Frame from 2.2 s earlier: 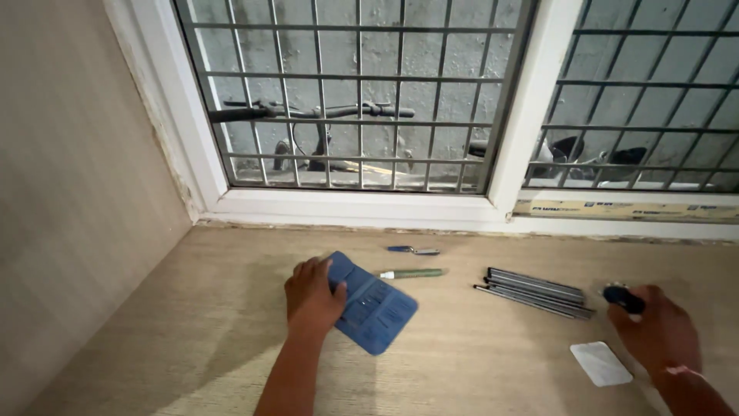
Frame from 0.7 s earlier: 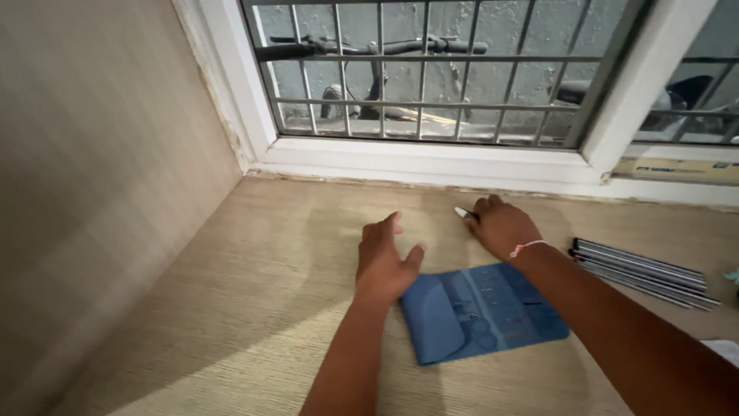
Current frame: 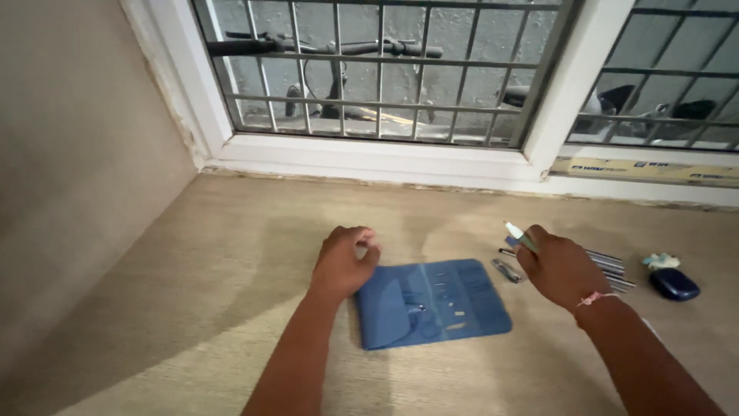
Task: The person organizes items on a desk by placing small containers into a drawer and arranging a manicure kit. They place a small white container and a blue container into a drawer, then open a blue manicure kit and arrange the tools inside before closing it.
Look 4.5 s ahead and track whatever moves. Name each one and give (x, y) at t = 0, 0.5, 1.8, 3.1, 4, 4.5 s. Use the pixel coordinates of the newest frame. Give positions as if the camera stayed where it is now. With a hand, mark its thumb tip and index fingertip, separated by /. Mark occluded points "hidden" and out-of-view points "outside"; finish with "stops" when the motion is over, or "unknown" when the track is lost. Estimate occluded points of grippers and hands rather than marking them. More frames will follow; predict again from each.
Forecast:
blue manicure kit case: (432, 303) (431, 306) (424, 304) (447, 367) (441, 393) (447, 392)
green pen with white tip: (524, 239) (517, 252) (527, 252) (533, 286) stops
blue and silver nail clipper: (513, 242) (506, 258) (511, 272) stops
left hand: (378, 246)/(372, 232) (365, 272)/(389, 266) (371, 248)/(363, 257) (403, 284)/(400, 259) (376, 243)/(381, 242) (380, 244)/(383, 243)
right hand: (521, 249)/(532, 248) (510, 260)/(520, 258) (520, 259)/(532, 249) (459, 296)/(457, 289) (444, 349)/(447, 333) (530, 251)/(536, 249)

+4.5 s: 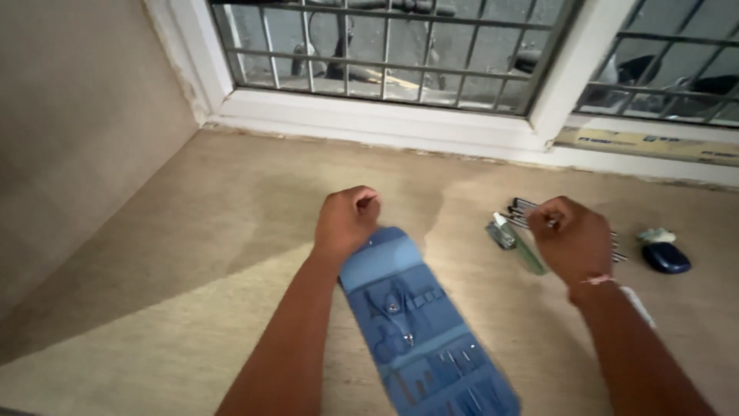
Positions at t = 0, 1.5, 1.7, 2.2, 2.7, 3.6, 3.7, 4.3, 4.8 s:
blue manicure kit case: (425, 333) (425, 333) (425, 333) (425, 333) (425, 333) (425, 333) (425, 333) (425, 333) (429, 348)
blue and silver nail clipper: (497, 237) (440, 243) (439, 243) (429, 235) (436, 243) (440, 234) (437, 239) (435, 253) (421, 270)
left hand: (375, 200)/(378, 199) (431, 239)/(433, 237) (431, 240)/(433, 239) (432, 246)/(440, 227) (420, 234)/(426, 227) (426, 254)/(424, 252) (428, 258)/(425, 255) (435, 280)/(426, 271) (414, 249)/(424, 242)
right hand: (528, 216)/(535, 215) (446, 248)/(442, 255) (444, 249)/(440, 256) (439, 246)/(436, 237) (444, 252)/(455, 223) (450, 243)/(440, 223) (449, 245)/(440, 228) (439, 244)/(439, 234) (427, 259)/(426, 248)

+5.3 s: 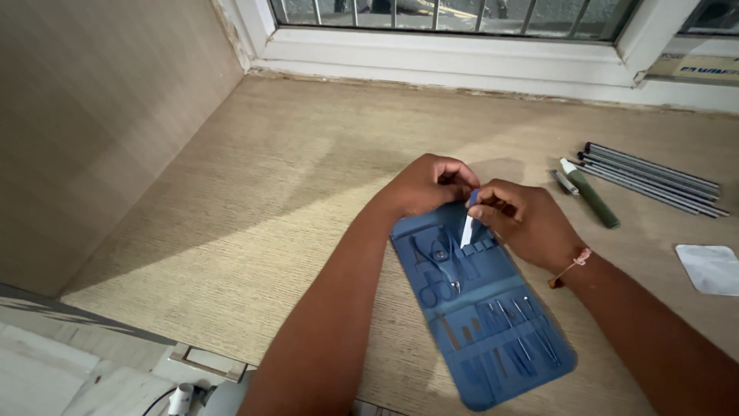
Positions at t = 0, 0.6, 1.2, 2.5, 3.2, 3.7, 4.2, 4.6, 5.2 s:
blue and silver nail clipper: (469, 223) (465, 230) (469, 249) (469, 253) (478, 261) (479, 260) (477, 260) stops
right hand: (474, 212)/(474, 209) (468, 220)/(462, 211) (467, 237)/(463, 235) (483, 282)/(454, 235) (465, 242)/(449, 227) (476, 241)/(474, 233) (488, 264)/(483, 255) (487, 280)/(484, 268) (480, 282)/(464, 238)

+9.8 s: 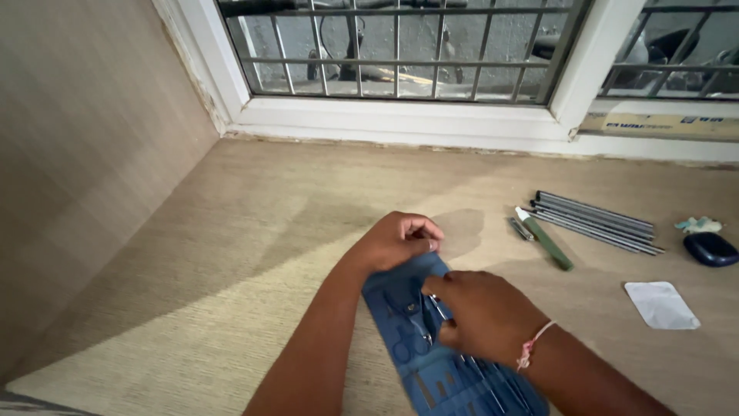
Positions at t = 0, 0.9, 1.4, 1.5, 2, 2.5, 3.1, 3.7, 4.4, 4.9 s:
blue manicure kit case: (451, 347) (446, 332) (447, 330) (445, 329) (439, 333) stops
blue and silver nail clipper: (521, 230) (515, 226) (513, 223) (502, 219) (466, 231) (464, 227) (457, 234) (463, 242) (450, 227) (451, 226)
left hand: (433, 246)/(441, 239) (435, 246)/(441, 241) (435, 244)/(441, 239) (434, 243)/(441, 238) (448, 240)/(455, 234) (453, 248)/(460, 241) (444, 246)/(452, 238) (447, 248)/(453, 248) (433, 234)/(438, 235) (442, 237)/(447, 219)
right hand: (450, 331)/(428, 291) (510, 225)/(512, 223) (517, 233)/(524, 227) (510, 227)/(515, 222) (472, 236)/(472, 220) (462, 240)/(466, 230) (457, 246)/(463, 232) (468, 246)/(467, 234) (467, 232)/(462, 222) (471, 232)/(459, 238)

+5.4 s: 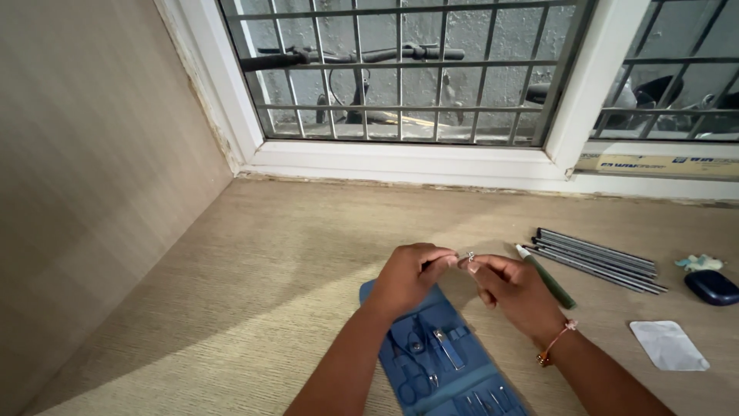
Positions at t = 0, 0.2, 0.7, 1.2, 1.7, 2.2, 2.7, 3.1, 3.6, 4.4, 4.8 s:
blue manicure kit case: (445, 367) (445, 367) (445, 367) (445, 367) (445, 367) (445, 367) (445, 367) (445, 367) (445, 367) (445, 367) (449, 382)
blue and silver nail clipper: (464, 259) (465, 258) (464, 260) (471, 269) (458, 295) (456, 305) (450, 308) (442, 312) (442, 313) (434, 314) (436, 315)
left hand: (451, 263)/(456, 254) (452, 263)/(456, 257) (450, 260)/(452, 263) (460, 297)/(460, 285) (439, 283)/(451, 280) (436, 282)/(452, 281) (433, 283)/(447, 279) (430, 277)/(442, 268) (430, 278)/(438, 271) (421, 303)/(422, 292) (423, 303)/(426, 295)
right hand: (474, 268)/(462, 268) (470, 269)/(464, 269) (477, 268)/(475, 267) (486, 258)/(482, 256) (467, 280)/(464, 273) (460, 287)/(453, 274) (450, 290)/(445, 267) (441, 303)/(438, 271) (444, 315)/(445, 297) (461, 351)/(453, 336) (458, 347)/(455, 339)

